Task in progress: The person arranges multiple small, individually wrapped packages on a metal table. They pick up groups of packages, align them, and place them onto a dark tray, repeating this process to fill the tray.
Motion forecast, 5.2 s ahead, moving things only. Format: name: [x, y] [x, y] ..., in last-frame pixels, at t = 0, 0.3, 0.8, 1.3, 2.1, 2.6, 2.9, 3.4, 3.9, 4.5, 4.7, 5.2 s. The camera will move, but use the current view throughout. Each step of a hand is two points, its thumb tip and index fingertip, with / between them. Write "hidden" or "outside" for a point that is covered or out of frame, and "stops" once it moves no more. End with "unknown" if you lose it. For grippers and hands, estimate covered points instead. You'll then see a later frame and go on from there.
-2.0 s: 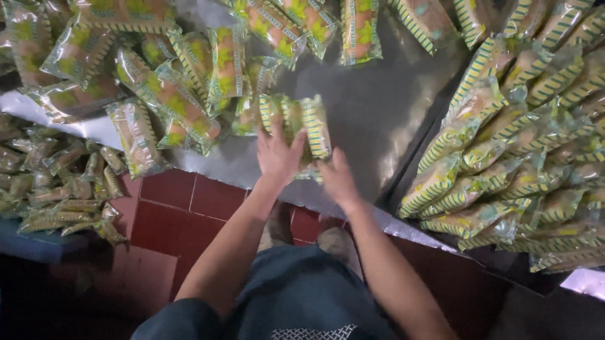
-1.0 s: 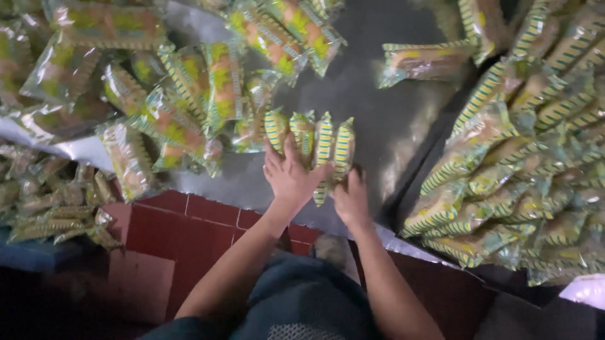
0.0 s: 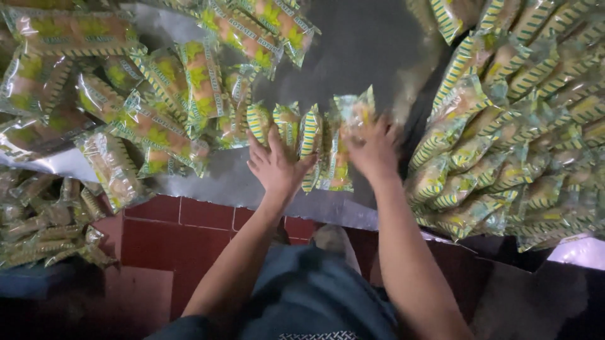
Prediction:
bunch of wrapped bread packages: [298, 140] [308, 143] [323, 140] [319, 144] [575, 302] [547, 225] [530, 228] [535, 238] [556, 245] stops
wrapped bread package: [358, 121] [356, 147] [376, 144] [375, 161] hidden hidden hidden hidden hidden hidden hidden hidden
dark tray full of packages: [520, 132] [520, 132] [520, 132] [520, 132] [520, 132] [520, 132] [520, 132] [520, 132] [514, 157] [514, 143] [512, 143] [524, 148]
left hand: [319, 155]/[273, 126] [320, 154]/[274, 125] [328, 151]/[290, 124] [321, 163]/[284, 125] [557, 339]/[541, 280] [509, 249]/[516, 228] [488, 245]/[493, 229] [494, 261]/[490, 233] [378, 188]/[373, 180] [392, 133]/[393, 130] [403, 136]/[402, 133] [402, 146]/[398, 137]
right hand: [342, 134]/[384, 116] [347, 161]/[381, 141] [347, 163]/[376, 145] [330, 170]/[352, 157] [520, 322]/[570, 310] [518, 252]/[560, 250] [513, 256]/[544, 249] [527, 271]/[552, 255] [558, 254]/[589, 247] [595, 228]/outside [601, 237]/outside [598, 271]/[590, 262]

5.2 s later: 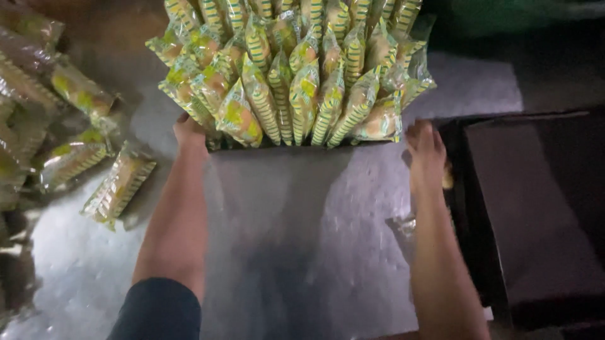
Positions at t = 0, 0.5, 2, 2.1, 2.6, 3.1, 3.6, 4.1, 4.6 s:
dark tray full of packages: [295, 61] [274, 92] hidden hidden hidden hidden hidden hidden hidden
dark square tray: [539, 212] [555, 234] [515, 199] [477, 215] [285, 264] [243, 245] [243, 245] [235, 230] [244, 213]
left hand: [192, 117]/[196, 113] [203, 203]/[207, 208] [444, 293]/[398, 243] [395, 322]/[352, 264] outside/[185, 336] outside outside outside outside
right hand: [425, 126]/[420, 124] [472, 276]/[476, 271] [531, 290]/[557, 285] [537, 333]/[520, 299] outside/[332, 329] outside [1, 339]/[22, 298] [112, 287]/[121, 259] [28, 297]/[39, 268]

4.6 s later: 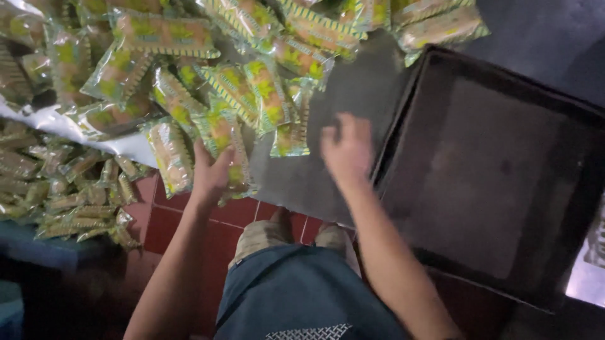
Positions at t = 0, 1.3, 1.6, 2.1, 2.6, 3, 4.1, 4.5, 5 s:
bunch of wrapped bread packages: [225, 151] [248, 148] [250, 157] [267, 147] [291, 140] [286, 143] [311, 134] [313, 132] [349, 135]
wrapped bread package: [268, 94] [268, 94] [231, 90] [300, 130] [324, 131] [319, 146] [330, 135] [331, 132] hidden
wrapped bread package: [302, 59] [302, 59] [302, 59] [302, 59] [302, 59] [288, 55] [357, 131] [355, 128] hidden
left hand: [234, 147]/[208, 132] [273, 154]/[230, 137] [273, 157]/[232, 141] [275, 153]/[238, 136] [296, 138]/[263, 119] [298, 138]/[259, 118] [297, 135]/[276, 110] [299, 136]/[281, 111] [340, 142]/[312, 100]
right hand: [328, 133]/[348, 113] [282, 177]/[283, 149] [237, 112]/[246, 82] [297, 138]/[320, 111] [317, 154]/[331, 141] [289, 79]/[297, 43] [353, 141]/[369, 135] [334, 148]/[359, 140] [373, 159]/[401, 141]

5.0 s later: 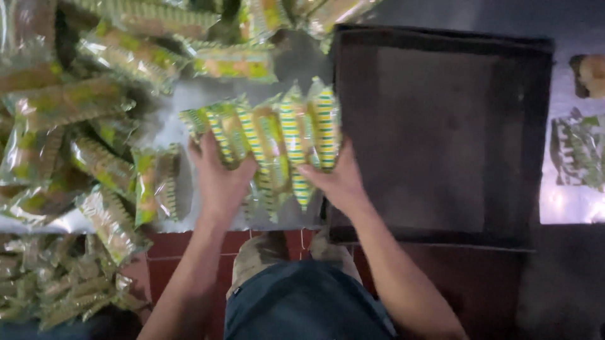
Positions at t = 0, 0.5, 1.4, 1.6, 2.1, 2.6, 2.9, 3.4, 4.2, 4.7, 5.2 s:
bunch of wrapped bread packages: [269, 146] [415, 47] [401, 43] stops
bunch of wrapped bread packages: [156, 184] [156, 184] [156, 184] [156, 184] [176, 164] [184, 166] [177, 167] [163, 168] [189, 178] [195, 183] [176, 191]
wrapped bread package: [330, 11] [330, 11] [330, 11] [330, 11] [330, 11] [330, 11] [326, 15] [251, 81] [234, 157] [248, 168] [210, 178]
left hand: [257, 159]/[218, 125] [408, 56]/[387, 9] [356, 62]/[309, 28] [210, 128]/[154, 119] [192, 181]/[161, 180] [204, 166]/[161, 168] [197, 173]/[150, 168] [185, 170]/[134, 169] [186, 192]/[147, 188] [198, 196]/[155, 191] [174, 198]/[141, 200]
right hand: [300, 164]/[327, 135] [434, 70]/[463, 40] [430, 73]/[489, 41] [351, 82]/[369, 48] [243, 122]/[251, 96] [211, 154]/[214, 139] outside [202, 106]/[215, 74] [220, 205]/[227, 170] [215, 190]/[242, 167] [182, 183]/[209, 175]

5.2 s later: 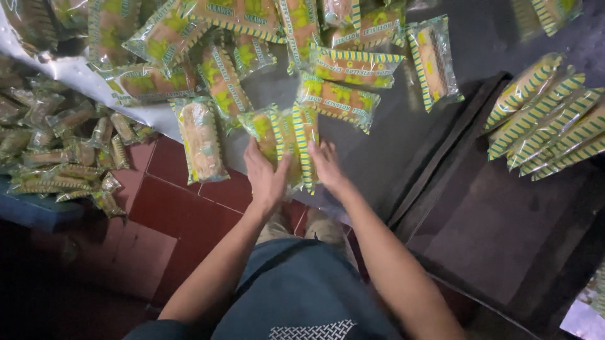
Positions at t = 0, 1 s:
left hand: [292, 152]/[251, 136] [313, 155]/[259, 125]
right hand: [308, 142]/[316, 143] [349, 121]/[360, 84]

